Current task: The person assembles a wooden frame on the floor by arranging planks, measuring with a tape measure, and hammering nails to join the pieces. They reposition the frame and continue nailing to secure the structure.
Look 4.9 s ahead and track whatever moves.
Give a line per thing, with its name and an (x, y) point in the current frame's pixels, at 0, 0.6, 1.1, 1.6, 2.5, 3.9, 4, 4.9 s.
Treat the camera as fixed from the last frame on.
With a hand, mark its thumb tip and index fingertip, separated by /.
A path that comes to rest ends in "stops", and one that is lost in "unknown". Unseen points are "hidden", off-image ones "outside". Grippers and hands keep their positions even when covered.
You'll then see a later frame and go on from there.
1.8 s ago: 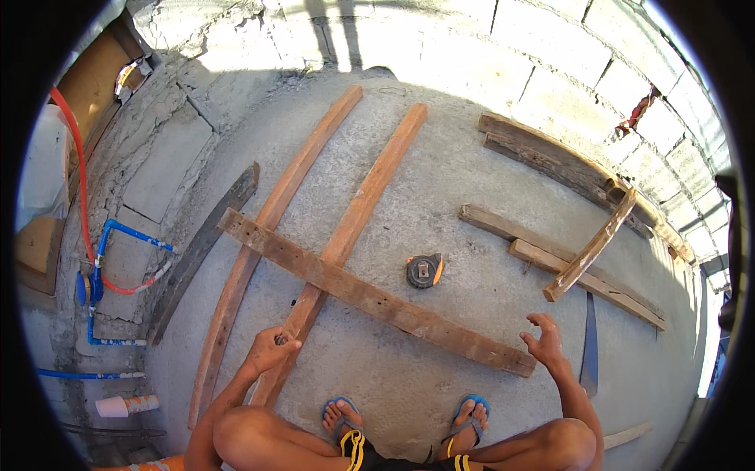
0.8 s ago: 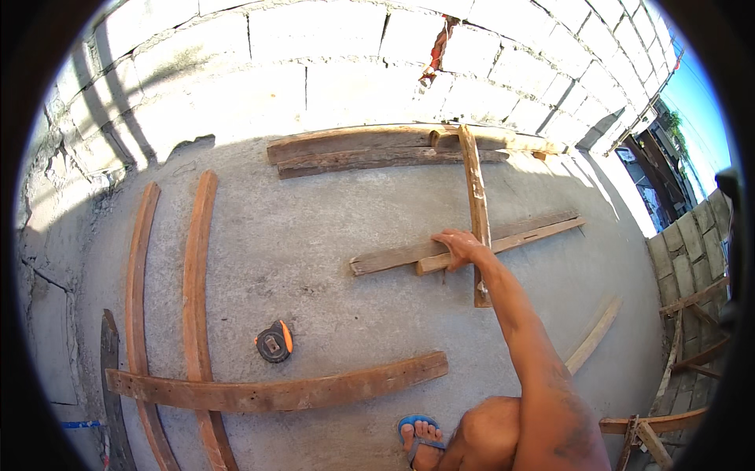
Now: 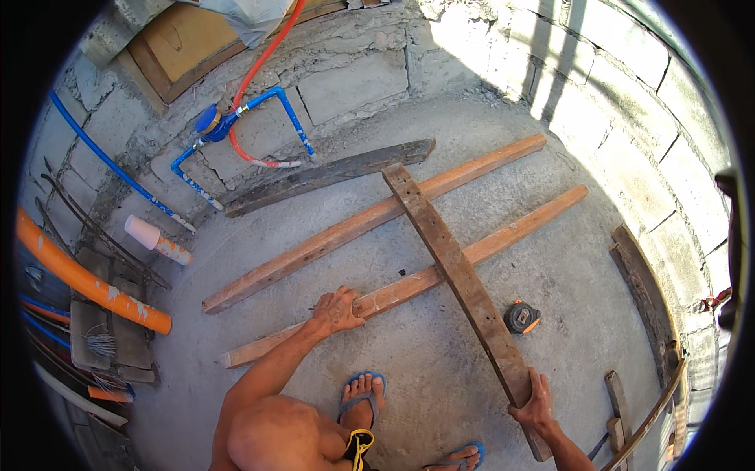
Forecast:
wide brown plank with nail holes: (468, 288) (511, 269) stops
reddish wooden beam with pale end: (419, 283) (448, 307) (382, 352) stops
bunch of rusty nails: hidden hidden (299, 337) (513, 393) stops
left hand: (361, 323)/(353, 300) (322, 408)/(316, 388) (328, 313)/(318, 318) (512, 369)/(487, 351) (529, 382)/(533, 377) unknown
right hand: (513, 406)/(531, 365) (576, 346)/(590, 320) (573, 355)/(583, 325) (528, 457)/(544, 448) outside unknown

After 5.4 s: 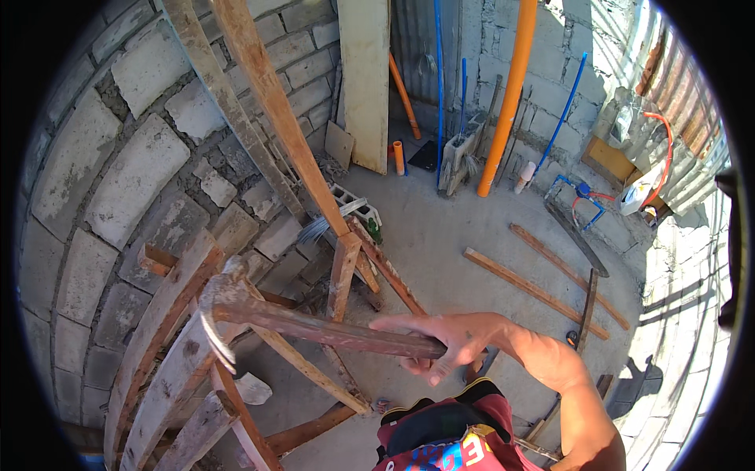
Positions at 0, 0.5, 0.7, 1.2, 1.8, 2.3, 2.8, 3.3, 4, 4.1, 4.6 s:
wide brown plank with nail holes: (587, 312) (587, 312) (587, 312) (587, 312) (587, 312) (591, 304) (593, 311) (604, 328) (600, 294) stops
reddish wooden beam with pale end: (537, 293) (537, 293) (537, 293) (537, 293) (559, 314) (553, 308) (530, 300) (544, 306) (550, 294) stops
claw hammer: (313, 329) (591, 370) (622, 397) (585, 344) (547, 354) (537, 353) stops
left hand: (357, 469)/(361, 464) (444, 295)/(441, 298) (488, 285)/(481, 288) (533, 237)/(526, 233) (515, 287)/(520, 280) (526, 289)/(528, 283) (463, 236)/(448, 237) (477, 255)/(471, 247) (507, 237)/(512, 227) (506, 239)/(510, 230) (508, 252)/(507, 248)
right hand: (416, 385)/(368, 335) (569, 385)/(568, 389) (577, 443)/(575, 445) (544, 381)/(543, 386) (528, 365)/(529, 368) (570, 345)/(585, 344) (579, 347)/(593, 342) (590, 354)/(602, 352) (565, 315)/(573, 304) (572, 309)/(580, 296) (581, 294)/(581, 286)

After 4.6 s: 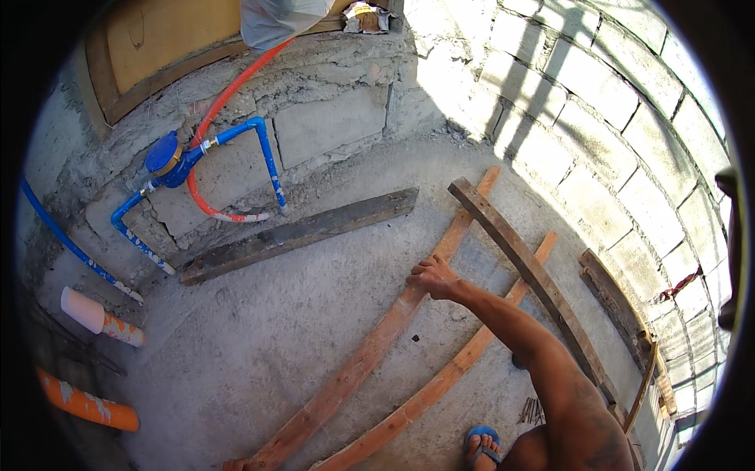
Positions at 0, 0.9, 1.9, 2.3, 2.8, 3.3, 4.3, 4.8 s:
wide brown plank with nail holes: (545, 288) (537, 273) (542, 314) (535, 313) (346, 374) hidden (240, 450) (250, 447)
reddish wooden beam with pale end: (454, 371) (419, 402) (446, 383) (430, 404) (406, 443) (406, 443) (406, 443) (395, 436)
reddish wooden beam with rough end: (395, 318) (326, 246) stops
left hand: (263, 469)/(252, 464) outside outside outside outside outside outside outside
right hand: (431, 285)/(410, 278) (572, 345)/(585, 312) (540, 350)/(553, 324) (549, 362)/(550, 337) (475, 378)/(461, 326) outside/(156, 469) outside/(263, 452) (410, 450)/(373, 430)

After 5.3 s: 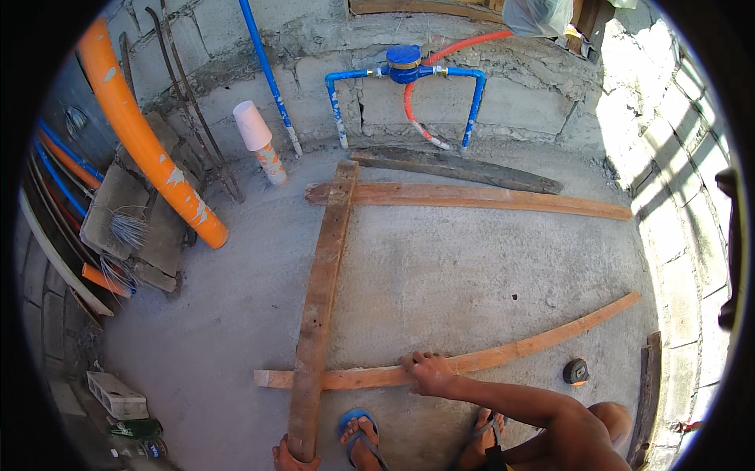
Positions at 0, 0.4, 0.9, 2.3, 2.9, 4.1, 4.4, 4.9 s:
wide brown plank with nail holes: (319, 300) (317, 302) (334, 290) (352, 343) (395, 289) stops
reddish wooden beam with pale end: (460, 365) (463, 364) (456, 362) (464, 339) stops
claw hammer: hidden hidden hidden hidden hidden (535, 451) (525, 419) (521, 438)
single nail: hidden hidden hidden hidden hidden (495, 354) (497, 318) (506, 355)
left hand: (323, 458)/(290, 434) (318, 442)/(276, 419) (333, 413)/(303, 395) (211, 441)/(208, 437) (334, 335)/(337, 316) (498, 349)/(500, 337) (498, 305)/(498, 294) (512, 381)/(510, 369)
right hand: (413, 388)/(399, 357) (419, 310)/(416, 278) (420, 383)/(413, 356) (379, 303)/(378, 301) (614, 351)/(624, 341) outside (508, 444)/(512, 441) (511, 458)/(510, 469)

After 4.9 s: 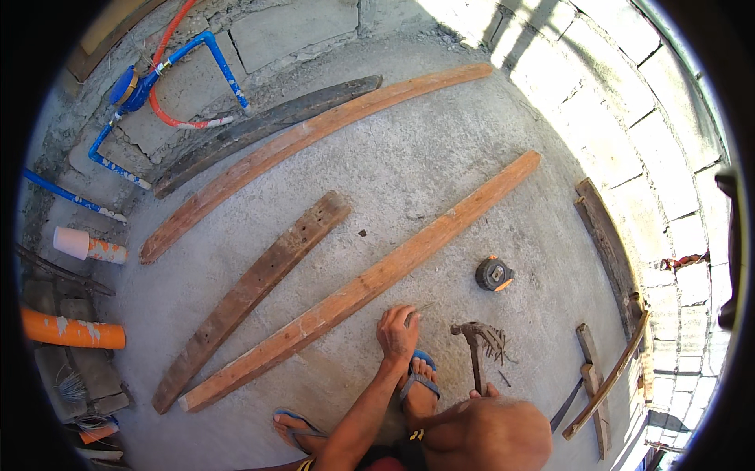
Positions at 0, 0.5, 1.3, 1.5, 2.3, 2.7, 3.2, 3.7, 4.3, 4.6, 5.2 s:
claw hammer: (475, 359) (479, 342) (500, 331) (499, 334) (463, 331) (466, 324) (469, 327) (469, 261) (381, 247) (405, 234) (399, 211)
single nail: (388, 302) (424, 321) (430, 295) (431, 293) (431, 293) (434, 290) (435, 289) (388, 258) (317, 211) (324, 203) (335, 207)
left hand: (419, 318)/(411, 306) (412, 334)/(410, 329) (420, 314)/(417, 308) (420, 310)/(418, 306) (428, 308)/(422, 304) (433, 310)/(422, 304) (438, 310)/(422, 301) (390, 318)/(389, 313) (319, 213)/(319, 211) (331, 210)/(329, 208) (334, 211)/(332, 205)
right hand: (470, 392)/(478, 400) (478, 371)/(483, 381) (494, 363)/(491, 361) (495, 364)/(492, 367) (466, 350)/(476, 353) (468, 350)/(476, 352) (468, 348)/(475, 348) (466, 295)/(473, 303) (379, 260)/(395, 265) (400, 252)/(416, 258) (397, 256)/(408, 233)

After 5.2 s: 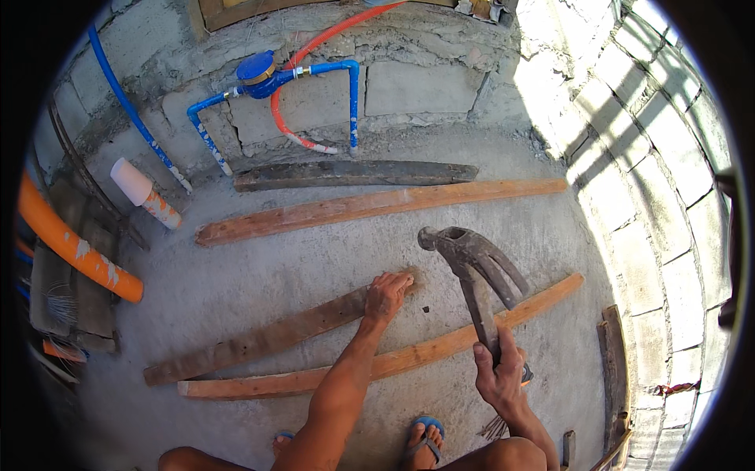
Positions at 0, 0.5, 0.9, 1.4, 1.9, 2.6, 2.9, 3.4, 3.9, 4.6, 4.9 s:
claw hammer: (484, 312) (489, 312) (473, 312) (504, 288) (532, 307) (443, 312) (563, 324) (477, 314) (462, 330) (456, 323) (444, 300)
left hand: (407, 281)/(407, 275) (407, 280)/(407, 275) (406, 281)/(409, 272) (406, 282)/(407, 274) (407, 281)/(406, 275) (338, 301)/(333, 297) (335, 296)/(331, 296) (334, 296)/(330, 294) (331, 297)/(327, 287) stops
right hand: (472, 347)/(484, 330) (474, 351)/(487, 329) (469, 343)/(481, 327) (483, 332)/(490, 330) (484, 335)/(493, 327) (452, 328)/(465, 324) (510, 343)/(508, 340) (458, 337)/(465, 339) (445, 344)/(455, 345) (443, 339)/(452, 341) (439, 326)/(450, 330)

